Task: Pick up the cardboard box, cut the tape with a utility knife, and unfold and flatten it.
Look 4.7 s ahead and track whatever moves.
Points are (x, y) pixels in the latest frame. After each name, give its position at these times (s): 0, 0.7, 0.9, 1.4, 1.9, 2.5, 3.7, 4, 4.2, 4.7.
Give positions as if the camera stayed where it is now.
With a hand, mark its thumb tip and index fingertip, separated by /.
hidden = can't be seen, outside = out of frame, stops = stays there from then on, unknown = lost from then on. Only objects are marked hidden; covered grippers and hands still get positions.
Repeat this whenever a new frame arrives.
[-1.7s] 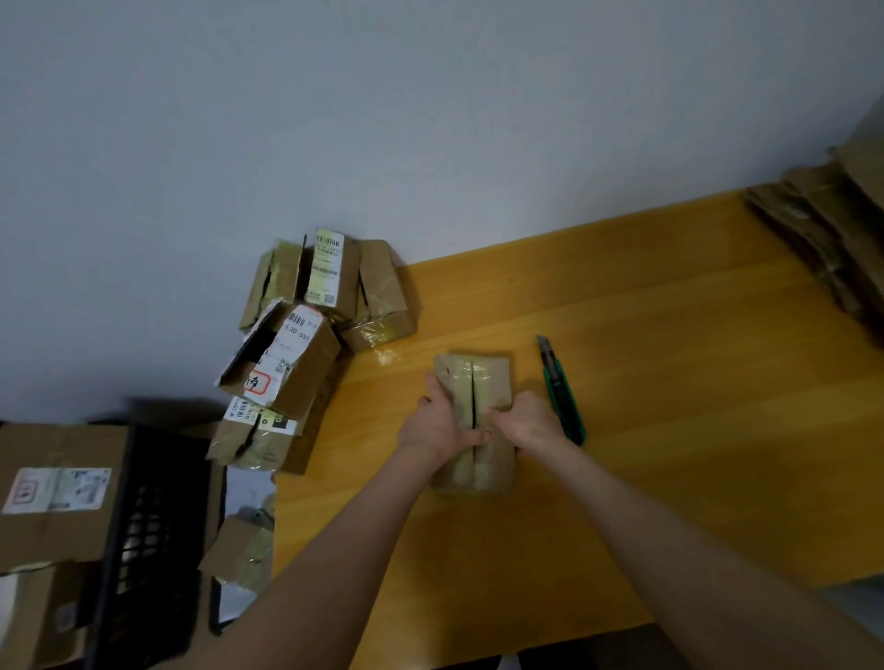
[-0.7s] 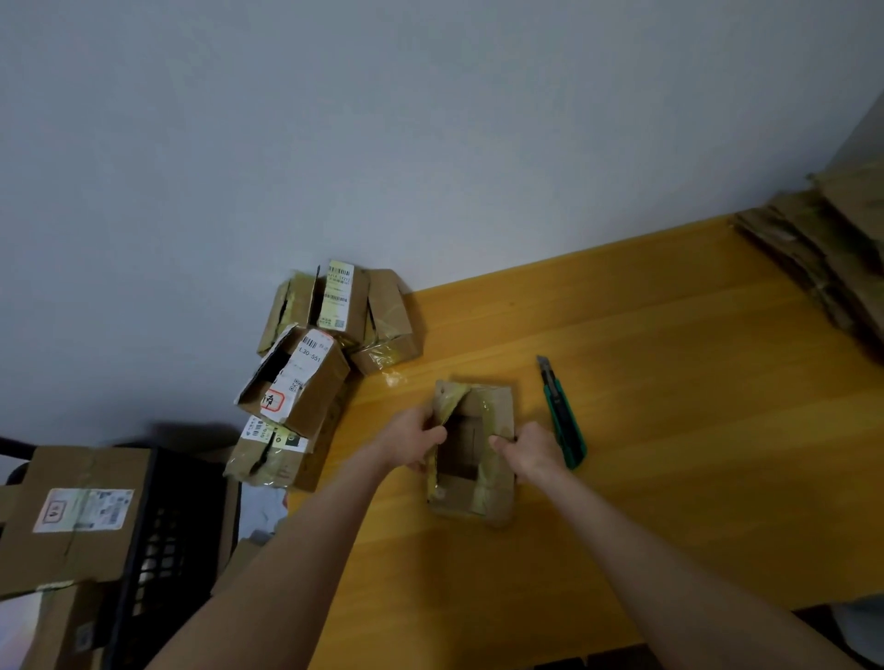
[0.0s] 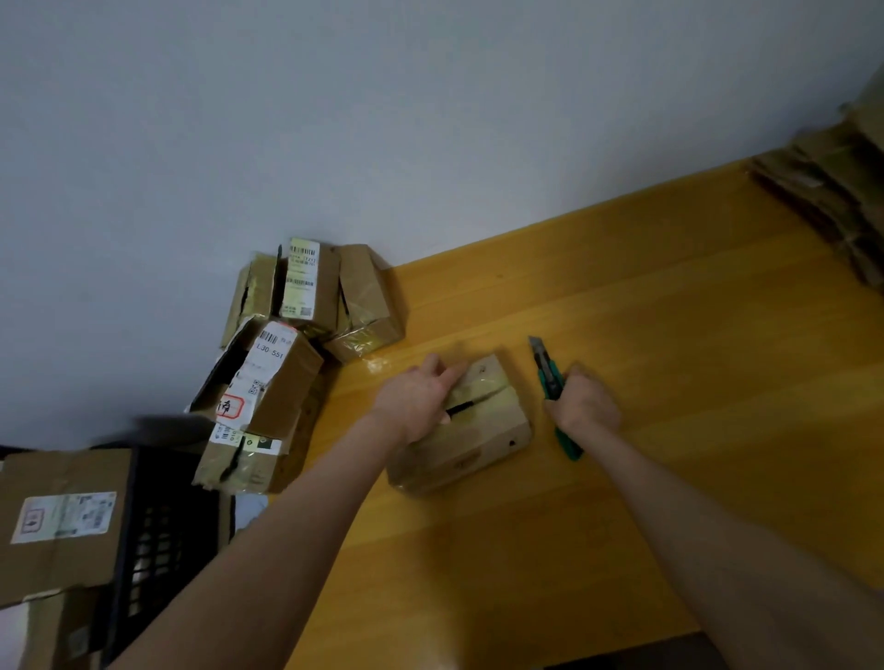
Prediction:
small brown cardboard box with printed logo: (460, 426) (439, 405) (440, 408) (439, 411) (437, 413) (436, 414) (439, 427) (442, 420) (457, 381) (471, 316)
green utility knife: (555, 398) (540, 411) (549, 423) (559, 423) (554, 430) (568, 464) (570, 412) stops
left hand: (446, 412)/(463, 356) (445, 394)/(448, 351) (444, 395)/(447, 354) (487, 449)/(463, 353) (481, 457)/(471, 358) (478, 450)/(470, 359) (424, 357)/(423, 371) (424, 360)/(414, 381) (430, 323)/(423, 354) (379, 251)/(392, 275)
right hand: (548, 397)/(572, 386) (554, 420)/(540, 382) (563, 429)/(540, 392) (553, 422)/(547, 393) (548, 433)/(544, 398) (555, 456)/(543, 417) (479, 411)/(479, 412) (487, 402)/(506, 392) (455, 369)/(519, 350) (549, 278)/(557, 274)

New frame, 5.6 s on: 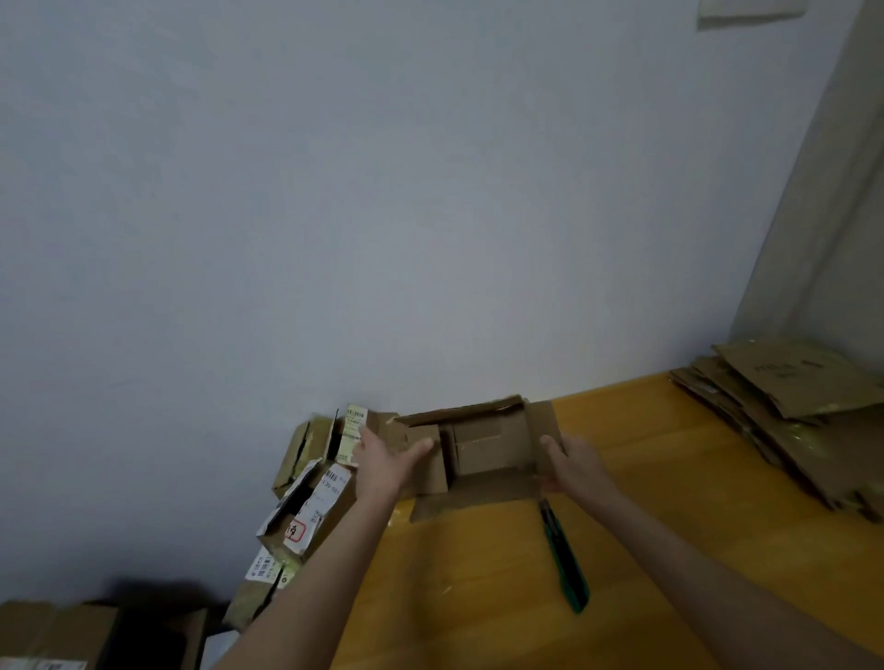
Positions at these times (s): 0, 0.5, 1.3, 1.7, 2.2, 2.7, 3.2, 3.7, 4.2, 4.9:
small brown cardboard box with printed logo: (470, 453) (494, 460) (484, 483) (487, 484) (511, 475) (486, 473) (507, 480) (488, 466) (490, 477) (457, 593)
left hand: (432, 441)/(363, 424) (412, 449)/(424, 453) (445, 481)/(431, 426) (438, 482)/(450, 457) (435, 501)/(455, 496) (454, 486)/(414, 440) (432, 437)/(442, 460) (403, 439)/(411, 445) (387, 428)/(428, 454) (395, 604)/(367, 564)
right hand: (542, 436)/(537, 455) (576, 455)/(567, 446) (542, 468)/(535, 456) (544, 451)/(534, 468) (560, 454)/(559, 458) (531, 446)/(537, 470) (518, 468)/(542, 463) (576, 452)/(547, 476) (544, 496)/(554, 492) (482, 569)/(494, 518)

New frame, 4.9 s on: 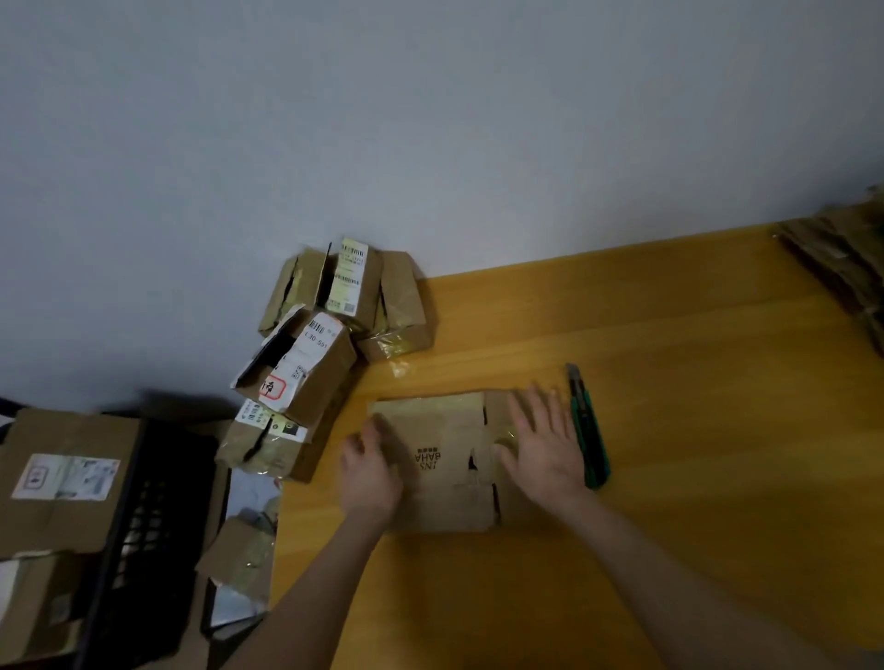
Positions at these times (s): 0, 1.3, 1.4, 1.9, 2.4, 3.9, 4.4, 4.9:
small brown cardboard box with printed logo: (463, 461) (464, 463) (464, 461) (575, 364) (782, 316) outside stops
left hand: (395, 460)/(366, 419) (406, 462)/(364, 423) (409, 454)/(366, 420) (505, 347)/(494, 336) (750, 302)/(714, 287) (748, 297)/(735, 250) (464, 352)/(460, 314) (284, 274)/(279, 263)
right hand: (493, 439)/(514, 387) (500, 456)/(555, 415) (504, 452)/(567, 417) (665, 356)/(745, 308) outside (813, 260)/(810, 233) (501, 344)/(504, 319) (391, 374)/(411, 345)

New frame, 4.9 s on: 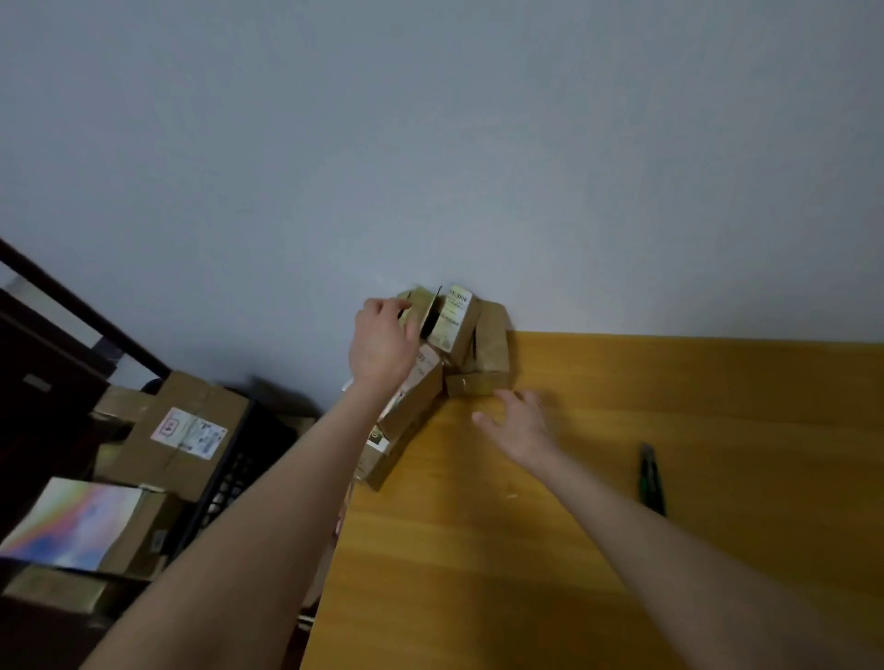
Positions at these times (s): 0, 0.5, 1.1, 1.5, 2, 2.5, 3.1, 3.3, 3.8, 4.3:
green utility knife: (651, 482) (651, 482) (651, 482) (651, 482) (651, 482) (651, 482) (652, 508) (671, 492) (669, 472) (660, 471)
small taped box with white label and red stamp: (407, 387) (407, 387) (425, 378) (541, 372) (637, 408) (591, 450) (580, 445) (582, 442) (569, 437) (570, 438)
left hand: (409, 309)/(405, 299) (348, 370)/(350, 395) (418, 354)/(424, 374) (541, 379)/(525, 356) (627, 404)/(614, 404) (603, 492)/(563, 406) (561, 475)/(599, 418) (568, 470)/(605, 421) (561, 458)/(579, 414) (560, 461)/(573, 408)
right hand: (473, 411)/(495, 390) (425, 380)/(441, 398) (450, 367)/(439, 383) (554, 377)/(600, 383) (672, 396)/(650, 410) (614, 449)/(612, 448) (642, 503)/(669, 490) (653, 480)/(669, 472) (655, 458)/(659, 429) (646, 456)/(633, 419)

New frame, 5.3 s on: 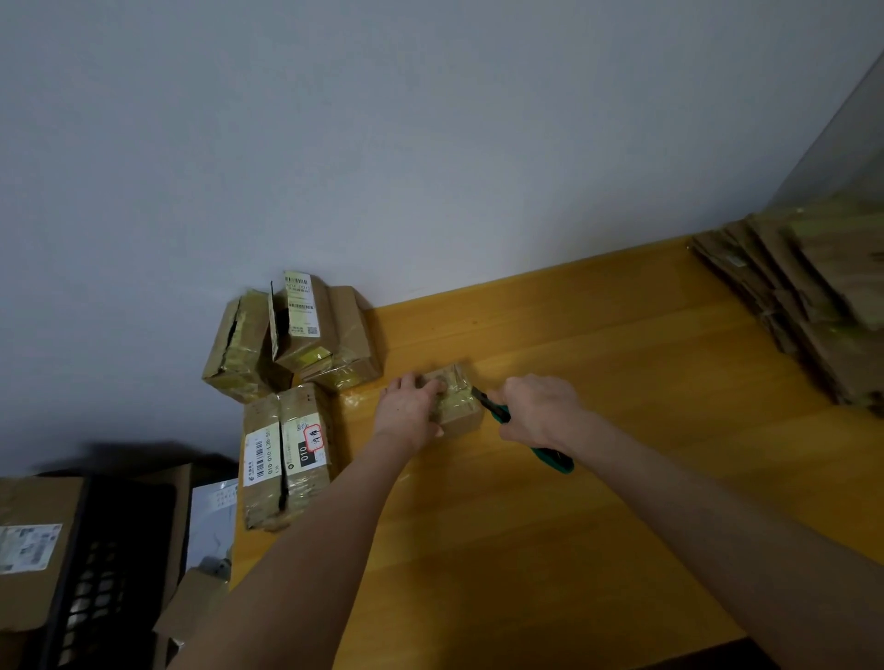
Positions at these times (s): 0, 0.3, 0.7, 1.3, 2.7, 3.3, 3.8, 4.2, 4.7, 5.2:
green utility knife: (522, 430) (533, 431) (519, 387) (493, 408) (510, 432) (511, 405) (471, 386) (470, 375) (498, 419) (490, 448)
small taped box with white label and red stamp: (438, 405) (439, 405) (463, 408) (446, 405) (423, 398) (436, 406) (443, 406) (446, 402) (458, 399) (450, 398)
left hand: (438, 430)/(439, 379) (437, 431)/(439, 379) (425, 414)/(452, 371) (464, 436)/(426, 357) (434, 427)/(430, 356) (457, 417)/(409, 364) (436, 395)/(425, 382) (443, 390)/(426, 359) (447, 379)/(432, 360) (432, 379)/(421, 364)
right hand: (504, 417)/(496, 404) (513, 426)/(492, 401) (506, 371)/(503, 375) (488, 395)/(482, 401) (494, 426)/(488, 400) (503, 395)/(500, 396) (466, 382)/(462, 376) (466, 374)/(465, 363) (489, 420)/(490, 384) (485, 449)/(479, 420)

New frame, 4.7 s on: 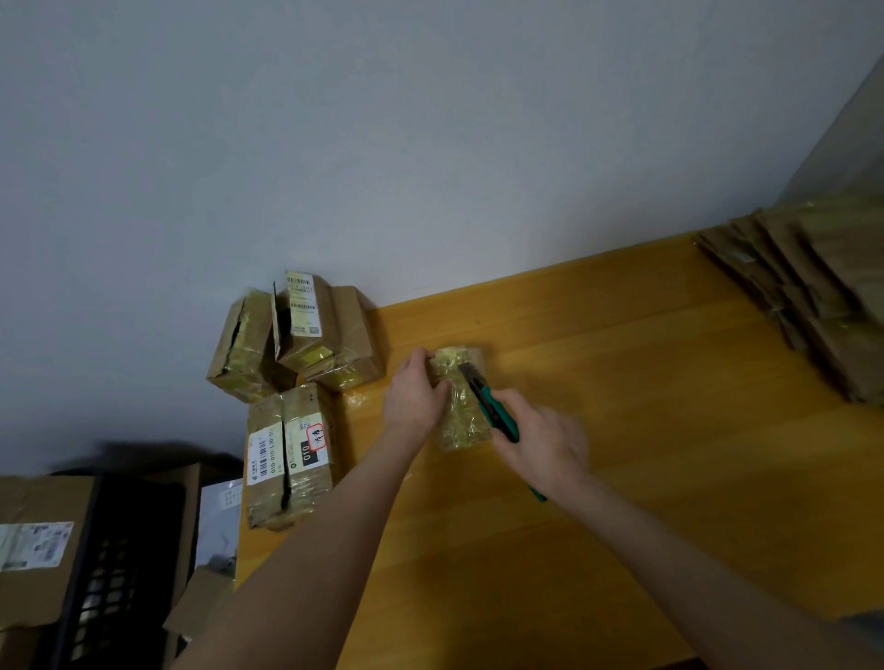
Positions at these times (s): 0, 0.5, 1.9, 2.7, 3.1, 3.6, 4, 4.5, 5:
green utility knife: (499, 419) (491, 447) (553, 436) stops
small taped box with white label and red stamp: (460, 398) (451, 397) (459, 373) (470, 296) (494, 268) (493, 278) (486, 284) (478, 308) (489, 297)
left hand: (448, 378)/(433, 359) (433, 378)/(422, 363) (461, 383)/(424, 339) (420, 272)/(420, 267) (465, 263)/(449, 243) (442, 258)/(444, 286) (458, 253)/(450, 257) (456, 237)/(432, 224) (467, 281)/(462, 301)
right hand: (490, 419)/(491, 383) (486, 448)/(480, 420) (468, 378)/(468, 388) (506, 278)/(509, 302) (531, 268)/(531, 296) (526, 275)/(517, 287) (519, 275)/(512, 288) (519, 284)/(510, 299) (531, 280)/(522, 290)

